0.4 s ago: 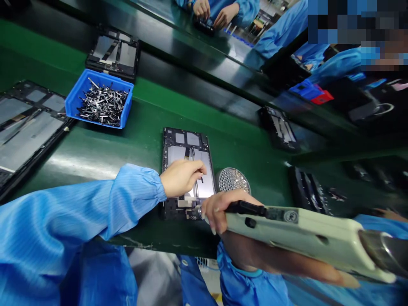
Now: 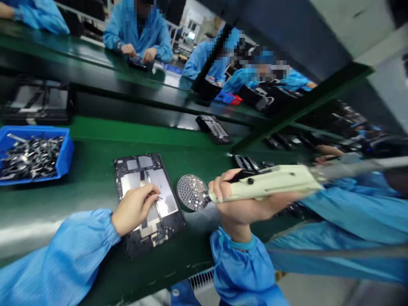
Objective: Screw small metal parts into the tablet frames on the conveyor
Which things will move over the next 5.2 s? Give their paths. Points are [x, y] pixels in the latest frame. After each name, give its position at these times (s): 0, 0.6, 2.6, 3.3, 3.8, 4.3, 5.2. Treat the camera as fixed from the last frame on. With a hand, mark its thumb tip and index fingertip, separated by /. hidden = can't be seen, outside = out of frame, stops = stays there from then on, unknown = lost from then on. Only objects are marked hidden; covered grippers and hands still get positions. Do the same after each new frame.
cream electric screwdriver: [268, 184] [248, 175] [220, 158] [128, 134] [166, 121] [202, 142] [238, 163]
black tablet frame with silver panels: [149, 201] [149, 201] [149, 201] [149, 201] [149, 201] [118, 148] [97, 111]
small metal strip: [159, 198] [126, 151] [127, 170] [129, 169] hidden hidden hidden
left hand: [158, 193]/[159, 197] [122, 148]/[121, 149] [126, 169]/[124, 171] [128, 170]/[126, 173] [124, 169]/[125, 172] unknown
right hand: [308, 197]/[230, 179] [264, 179]/[218, 168] [240, 166]/[186, 156] [131, 126]/[115, 140] [161, 122]/[121, 130] unknown

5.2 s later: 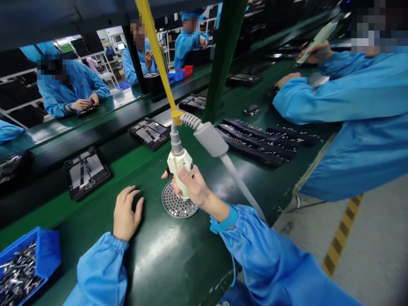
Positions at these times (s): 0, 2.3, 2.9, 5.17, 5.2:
cream electric screwdriver: [180, 168] hidden [132, 294] [186, 184] [188, 183]
black tablet frame with silver panels: [150, 133] [130, 244] [145, 247] stops
left hand: [139, 197]/[137, 192] [114, 260]/[110, 240] [125, 257]/[118, 278] [34, 259]/[42, 250] [46, 252]/[54, 245]

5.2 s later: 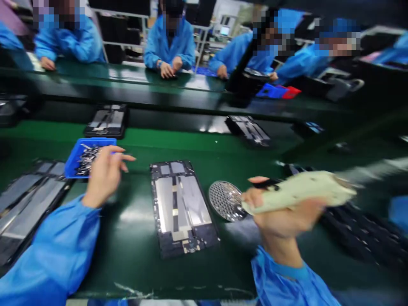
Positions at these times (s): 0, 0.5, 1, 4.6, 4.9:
cream electric screwdriver: [300, 191] [271, 185] [174, 131] hidden [301, 180]
black tablet frame with silver panels: [182, 207] [182, 207] [182, 207] [159, 115] [184, 120]
small metal strip: [87, 147] [156, 165] [157, 168] hidden hidden
left hand: [117, 154]/[120, 154] [152, 165]/[155, 167] [154, 166]/[156, 169] [150, 140]/[150, 135] [176, 162]/[174, 163]
right hand: [319, 195]/[253, 181] [311, 200]/[225, 179] [181, 124]/[158, 138] unknown

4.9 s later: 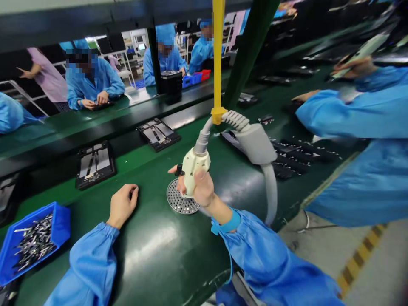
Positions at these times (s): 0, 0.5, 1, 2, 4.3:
cream electric screwdriver: [194, 167] [188, 174] [187, 175] [206, 172] hidden
black tablet frame with silver panels: [158, 133] [158, 133] [158, 133] hidden [144, 228]
right hand: [196, 169]/[176, 178] [189, 179]/[167, 185] [189, 181]/[169, 187] [218, 172]/[184, 174] unknown

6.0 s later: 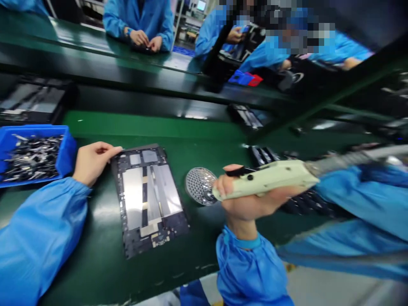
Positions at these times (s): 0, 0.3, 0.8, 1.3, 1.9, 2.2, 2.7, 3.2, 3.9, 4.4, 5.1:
cream electric screwdriver: [268, 179] [266, 180] [271, 179] [277, 178] [227, 187] [231, 188] [230, 192] [231, 193] [241, 194] [180, 127] [114, 116]
small metal strip: [123, 150] [119, 147] [126, 152] [123, 149] [166, 208] [165, 207] [165, 209] [163, 207] [165, 209] [116, 150] [125, 155]
left hand: [123, 148]/[116, 152] [120, 145]/[116, 150] [121, 150]/[119, 154] [117, 149]/[116, 148] [167, 211]/[161, 208] [164, 207]/[162, 208] [164, 210]/[162, 210] [162, 208]/[164, 206] [161, 210]/[165, 210] [115, 149]/[121, 151] [121, 156]/[124, 156]
right hand: [301, 191]/[231, 171] [292, 190]/[229, 170] unknown

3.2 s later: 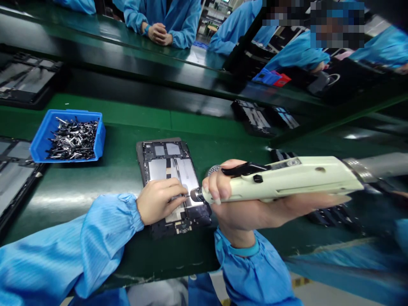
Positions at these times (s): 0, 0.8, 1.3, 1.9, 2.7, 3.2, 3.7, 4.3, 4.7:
cream electric screwdriver: [284, 179] [291, 182] [241, 114] [154, 104] [151, 105] [210, 111] [336, 156] [311, 167] [303, 168]
black tablet frame with silver panels: [173, 185] [173, 185] [173, 185] [173, 185] [173, 185] [173, 185] [178, 174] [163, 87] [267, 99]
small metal strip: [187, 196] [189, 197] [142, 139] [148, 145] [147, 144] hidden hidden hidden hidden
left hand: [187, 196]/[188, 195] [187, 197]/[188, 199] [141, 139]/[145, 140] [144, 146]/[147, 146] [146, 146]/[147, 147] [138, 137]/[138, 140] [161, 199]/[190, 197] [135, 110]/[134, 102] [179, 133]/[176, 132]
right hand: [353, 199]/[225, 167] [355, 206]/[228, 171] [282, 100]/[189, 119] [157, 87]/[137, 107] [149, 93]/[137, 115] [256, 96]/[170, 111] [377, 161]/[288, 147] [343, 173]/[265, 171] [336, 177]/[251, 165]

